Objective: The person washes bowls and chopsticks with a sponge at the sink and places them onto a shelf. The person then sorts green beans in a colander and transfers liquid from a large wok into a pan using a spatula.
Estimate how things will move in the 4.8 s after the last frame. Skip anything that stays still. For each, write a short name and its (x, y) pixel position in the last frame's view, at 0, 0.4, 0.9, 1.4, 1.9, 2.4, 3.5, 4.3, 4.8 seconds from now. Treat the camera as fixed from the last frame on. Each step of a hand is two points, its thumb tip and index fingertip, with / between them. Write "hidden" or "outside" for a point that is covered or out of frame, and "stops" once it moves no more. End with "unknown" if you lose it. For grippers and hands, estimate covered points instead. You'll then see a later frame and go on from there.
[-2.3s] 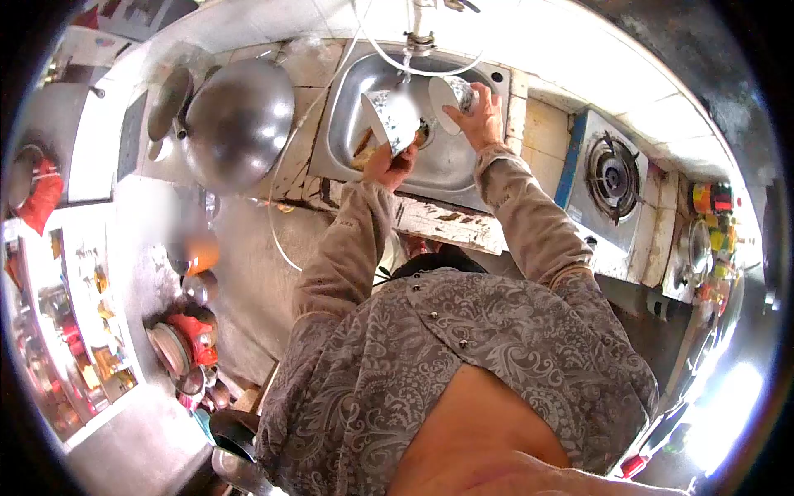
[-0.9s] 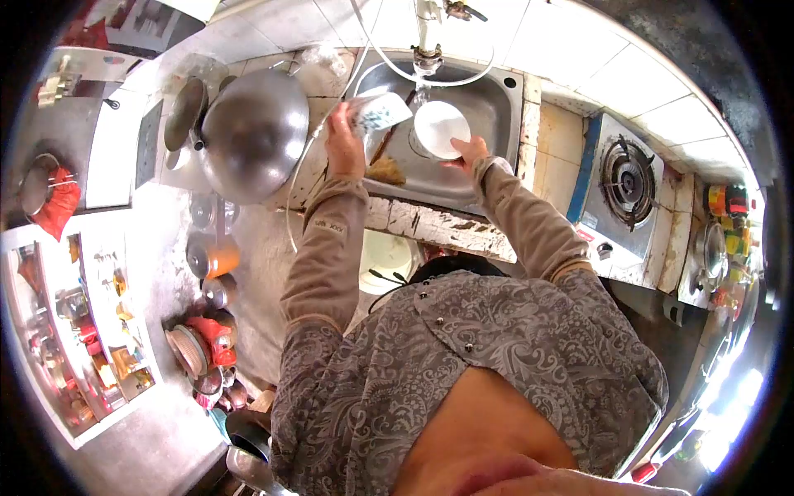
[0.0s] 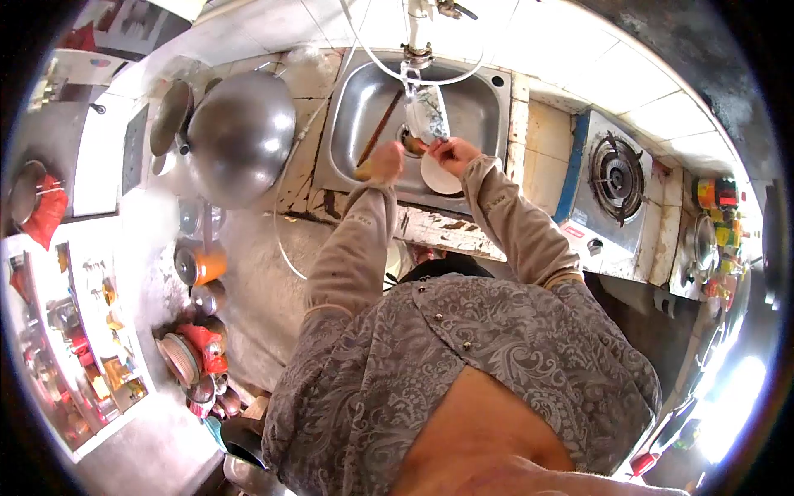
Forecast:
white patterned bowl: (428, 114) (414, 136) (415, 135) (411, 119) (420, 139) (406, 117) (471, 98) (478, 114) (460, 116)
white patterned bowl: (442, 174) (442, 174) (442, 174) (442, 174) (442, 174) (442, 174) (445, 151) (399, 112) (387, 122)
left hand: (406, 155)/(402, 146) (401, 114)/(407, 112) (402, 129)/(399, 122) (404, 127)/(404, 131) (406, 124)/(406, 120) (384, 124)/(381, 107) (431, 158)/(433, 158) (377, 118)/(372, 95) (371, 135)/(368, 128)
right hand: (435, 142)/(422, 139) (431, 148)/(427, 134) (427, 128)/(425, 106) (433, 128)/(433, 99) (428, 120)/(422, 108) (419, 125)/(416, 119) (483, 97)/(490, 75) (490, 100)/(500, 93) (471, 109)/(481, 94)

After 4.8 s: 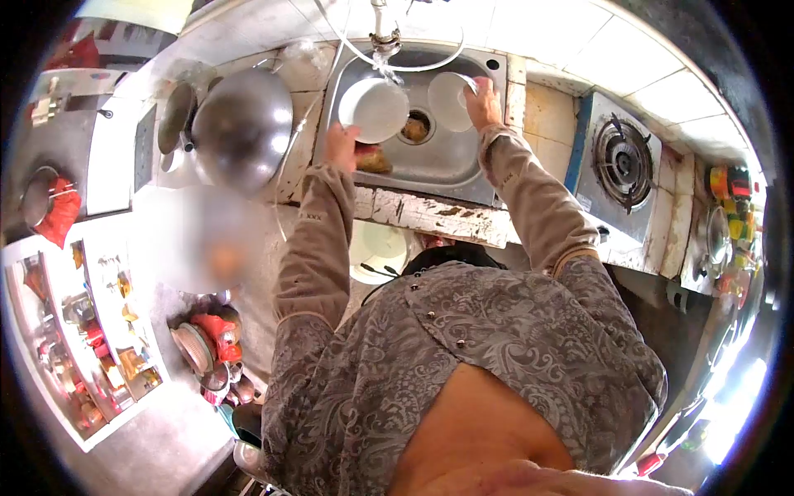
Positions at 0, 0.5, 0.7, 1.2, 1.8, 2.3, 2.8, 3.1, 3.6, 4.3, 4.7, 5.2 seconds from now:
white patterned bowl: (453, 100) (434, 128) (438, 130) hidden hidden hidden hidden hidden hidden hidden hidden hidden
white patterned bowl: (373, 110) (404, 123) (410, 138) (436, 137) (439, 128) (419, 139) (430, 151) stops
brown wooden chopsticks: (375, 120) (375, 120) (375, 120) (375, 120) (375, 120) (375, 120) (386, 105) (389, 110) (410, 144) (401, 112) (413, 127) (408, 126)
yellow-brown sponge: (371, 159) (371, 159) (371, 159) (371, 159) (369, 127) (367, 101) (360, 116) stops
left hand: (360, 124)/(358, 118) (395, 139)/(393, 134) (401, 149)/(403, 144) (421, 149)/(421, 144) (413, 125)/(407, 127) (375, 117)/(374, 117) (375, 119)/(373, 121) (390, 118)/(397, 123) (410, 147)/(420, 156) (407, 117)/(411, 122) (349, 81)/(354, 91) (375, 84)/(385, 93)
right hand: (463, 93)/(474, 78) (433, 133)/(433, 113) (439, 143)/(434, 114) (456, 133)/(460, 119) (458, 128)/(465, 120) (438, 144)/(439, 135) (450, 148)/(459, 137) (417, 118)/(411, 122) (409, 91)/(400, 100) (425, 135)/(428, 139) (442, 148)/(444, 164) (439, 154)/(446, 166)

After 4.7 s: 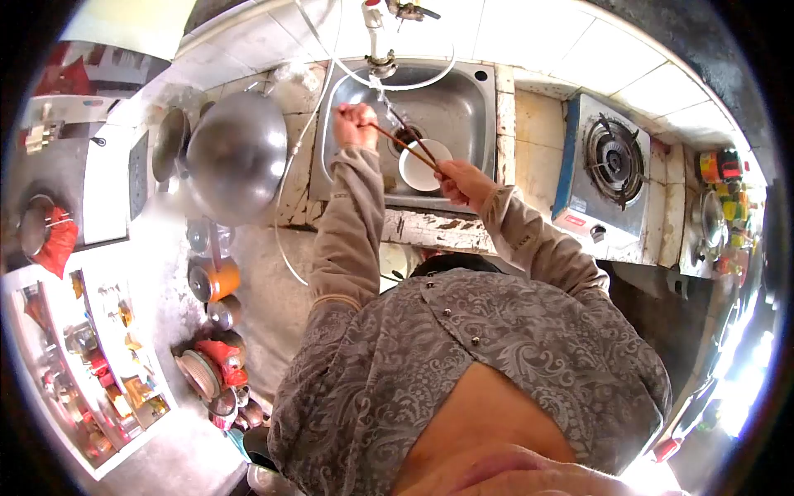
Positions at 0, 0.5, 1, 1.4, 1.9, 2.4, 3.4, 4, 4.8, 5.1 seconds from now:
white patterned bowl: hidden hidden hidden hidden hidden hidden (382, 122) (407, 121) (378, 106) hidden
white patterned bowl: (424, 165) (424, 165) (424, 165) (424, 165) (424, 165) (424, 165) (370, 124) (386, 128) (369, 110) (351, 122)
brown wooden chopsticks: (409, 145) (405, 136) (419, 140) (410, 147) (402, 158) (416, 156) (383, 120) (424, 185) (441, 183) (406, 176)
dark faucet lever: (426, 12) (426, 12) (426, 12) (426, 12) (426, 12) (426, 12) (426, 12) (426, 12) (397, 12) hidden
left hand: (343, 102)/(349, 111) (369, 103)/(380, 112) (361, 120)/(383, 113) (342, 121)/(354, 119) (355, 95)/(373, 102) (392, 135)/(384, 127) (382, 136)/(392, 130) (376, 126)/(386, 117) (350, 120)/(359, 90) (341, 126)/(351, 95)
right hand: (439, 164)/(442, 179) (437, 170)/(445, 181) (441, 169)/(447, 185) (441, 170)/(447, 188) (436, 176)/(440, 185) (398, 129)/(395, 131) (386, 122)/(398, 99) (400, 140)/(418, 98) (392, 40)/(398, 43) (356, 33)/(356, 36)

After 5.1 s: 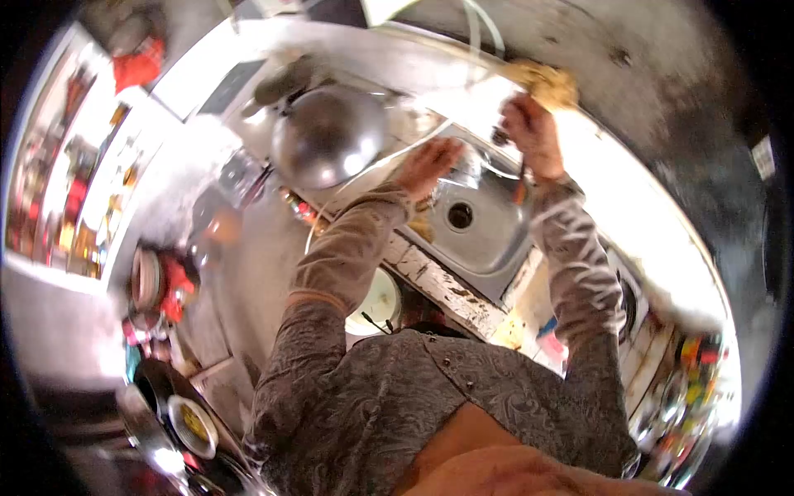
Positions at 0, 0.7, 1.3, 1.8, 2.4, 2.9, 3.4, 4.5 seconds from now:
white patterned bowl: (457, 164) (227, 262) (194, 338) (138, 204) (144, 155) stops
brown wooden chopsticks: (521, 184) (421, 321) hidden hidden (179, 205) (134, 181) hidden hidden
left hand: (438, 165)/(463, 148) (221, 280)/(224, 269) (197, 351)/(198, 349) (137, 213)/(142, 212) (140, 160)/(144, 159) (136, 173)/(140, 173) (106, 212)/(109, 212) (172, 305)/(175, 307)
right hand: (506, 110)/(504, 112) (394, 253)/(395, 256) (227, 285)/(233, 287) (206, 229)/(209, 229) (179, 195)/(180, 196) (135, 175)/(136, 177) (122, 188)/(123, 193) (176, 226)/(179, 225)

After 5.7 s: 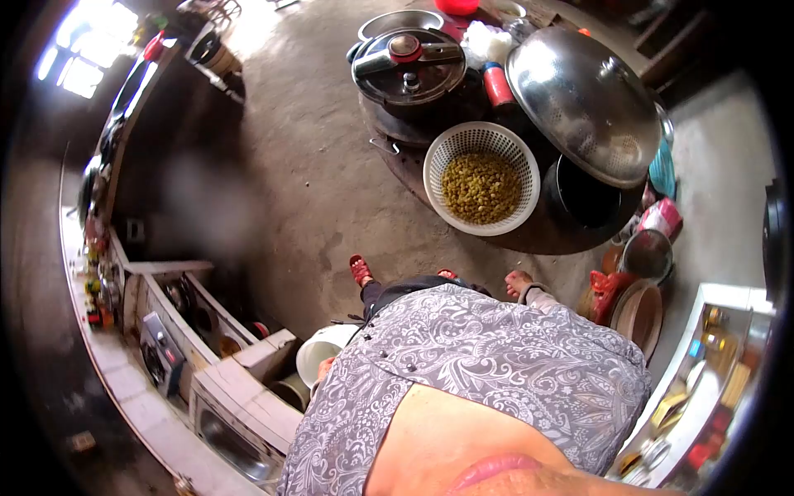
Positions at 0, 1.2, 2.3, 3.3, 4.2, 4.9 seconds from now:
white colander of green beans: (481, 179) (480, 176) (266, 137) (219, 37) outside outside
left hand: (336, 358)/(337, 354) (267, 220)/(271, 221) (201, 112)/(207, 109) (219, 37)/(227, 34) outside outside
right hand: (504, 279)/(504, 281) (484, 219)/(486, 216) (285, 175)/(291, 173) (235, 33)/(240, 34) outside outside

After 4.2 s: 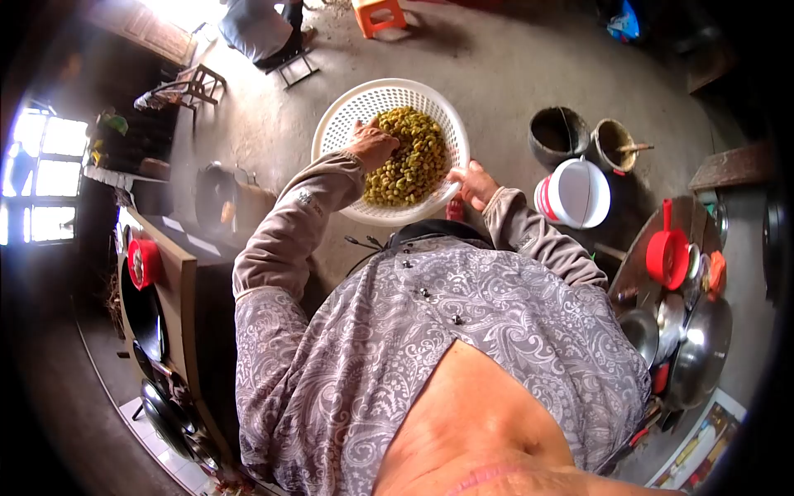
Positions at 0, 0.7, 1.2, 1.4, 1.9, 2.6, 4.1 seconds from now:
white colander of green beans: (391, 151) (449, 4) outside outside outside outside outside
left hand: (384, 152)/(396, 147) (438, 15)/(444, 20) outside outside outside outside outside
right hand: (450, 175)/(451, 166) (493, 23)/(491, 23) outside outside outside outside outside

